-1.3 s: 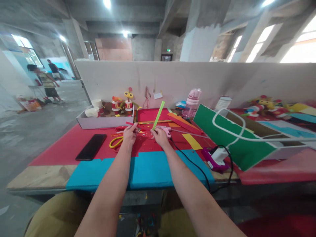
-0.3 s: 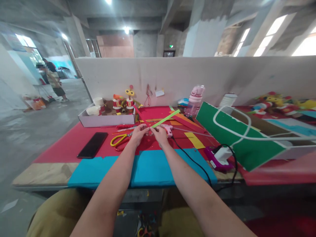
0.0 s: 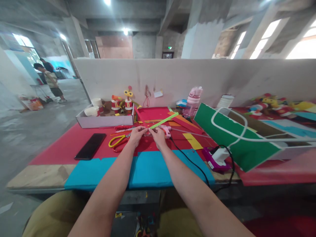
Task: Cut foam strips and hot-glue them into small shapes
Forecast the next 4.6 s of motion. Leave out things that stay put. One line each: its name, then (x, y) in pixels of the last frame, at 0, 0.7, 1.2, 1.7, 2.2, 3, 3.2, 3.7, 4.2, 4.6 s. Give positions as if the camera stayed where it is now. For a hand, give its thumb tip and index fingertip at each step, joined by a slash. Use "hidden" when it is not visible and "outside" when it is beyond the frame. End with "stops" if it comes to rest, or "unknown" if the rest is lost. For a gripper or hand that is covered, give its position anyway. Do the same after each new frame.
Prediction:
lime green foam strip: (164, 121) (164, 122) (155, 133) (137, 135) (132, 130) (133, 126) (137, 119) (136, 118) (142, 116) (142, 116)
red foam strip: (141, 118) (142, 118) (143, 117) (147, 115) (150, 114) (154, 115) (156, 122) (157, 123) (160, 125) (160, 125)

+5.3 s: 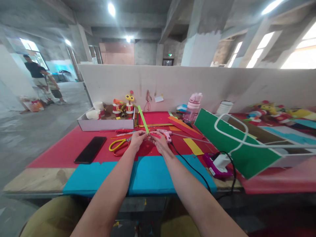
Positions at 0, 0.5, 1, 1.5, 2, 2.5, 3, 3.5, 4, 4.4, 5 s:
lime green foam strip: (143, 120) (147, 119) (154, 118) (150, 118) (151, 119) (155, 119) (158, 119) (159, 118) (167, 122) (164, 127) (162, 128)
red foam strip: (156, 135) (140, 141) (143, 135) (138, 134) (138, 135) (137, 134) (134, 130) (131, 127) (140, 123) (144, 122) (143, 122)
left hand: (150, 134)/(148, 134) (150, 134)/(149, 134) (155, 138)/(153, 134) (150, 133)/(148, 133) (150, 134)/(149, 134) (149, 133)/(148, 134) (144, 129)/(142, 133) (135, 126)/(133, 128) (144, 130)/(143, 130) (150, 134)/(148, 134) (149, 133)/(148, 134)

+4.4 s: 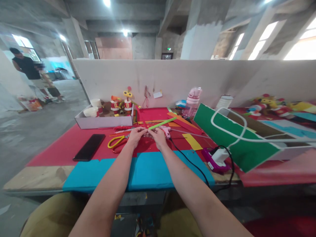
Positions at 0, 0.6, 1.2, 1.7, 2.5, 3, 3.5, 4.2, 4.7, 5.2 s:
lime green foam strip: (162, 123) (161, 124) (136, 140) (136, 138) (135, 131) (133, 130) (134, 130) (138, 121) (142, 117) (142, 117)
red foam strip: (142, 118) (141, 118) (143, 117) (144, 117) (148, 115) (149, 116) (151, 116) (155, 122) (159, 124) (159, 126)

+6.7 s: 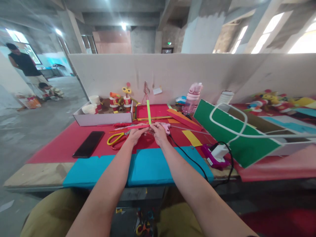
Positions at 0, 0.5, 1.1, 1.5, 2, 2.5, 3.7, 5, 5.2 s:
lime green foam strip: (149, 113) (148, 111) (150, 114) (157, 117) (157, 118) (159, 121) (158, 121) (161, 122) (154, 127)
red foam strip: (138, 127) (135, 127) (136, 128) (139, 118) (139, 118) (141, 118) stops

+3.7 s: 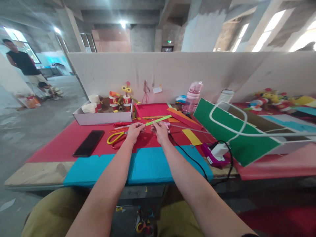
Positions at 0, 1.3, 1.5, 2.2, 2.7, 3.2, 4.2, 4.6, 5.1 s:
lime green foam strip: (158, 120) (160, 121) (154, 127) (139, 134) (133, 126) (134, 127) (134, 125) (135, 125) (137, 125)
red foam strip: (140, 115) (141, 115) (141, 115) (143, 115) (149, 114) (151, 116) (151, 120) stops
right hand: (152, 121)/(154, 124) (148, 125)/(149, 125) (147, 125)/(148, 125) (148, 124)/(149, 124) (147, 125)/(149, 126) (147, 125)/(146, 130) stops

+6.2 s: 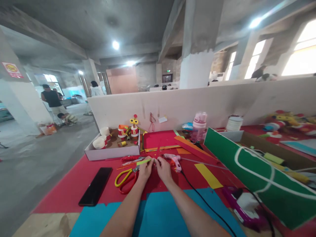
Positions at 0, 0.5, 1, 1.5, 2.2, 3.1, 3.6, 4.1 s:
lime green foam strip: (143, 162) (146, 157) (150, 150) (149, 150) (147, 151) (147, 150) (148, 150) (152, 148)
red foam strip: (159, 151) (162, 147) (165, 152) (162, 153) (165, 153) (160, 158) (148, 167) (143, 163)

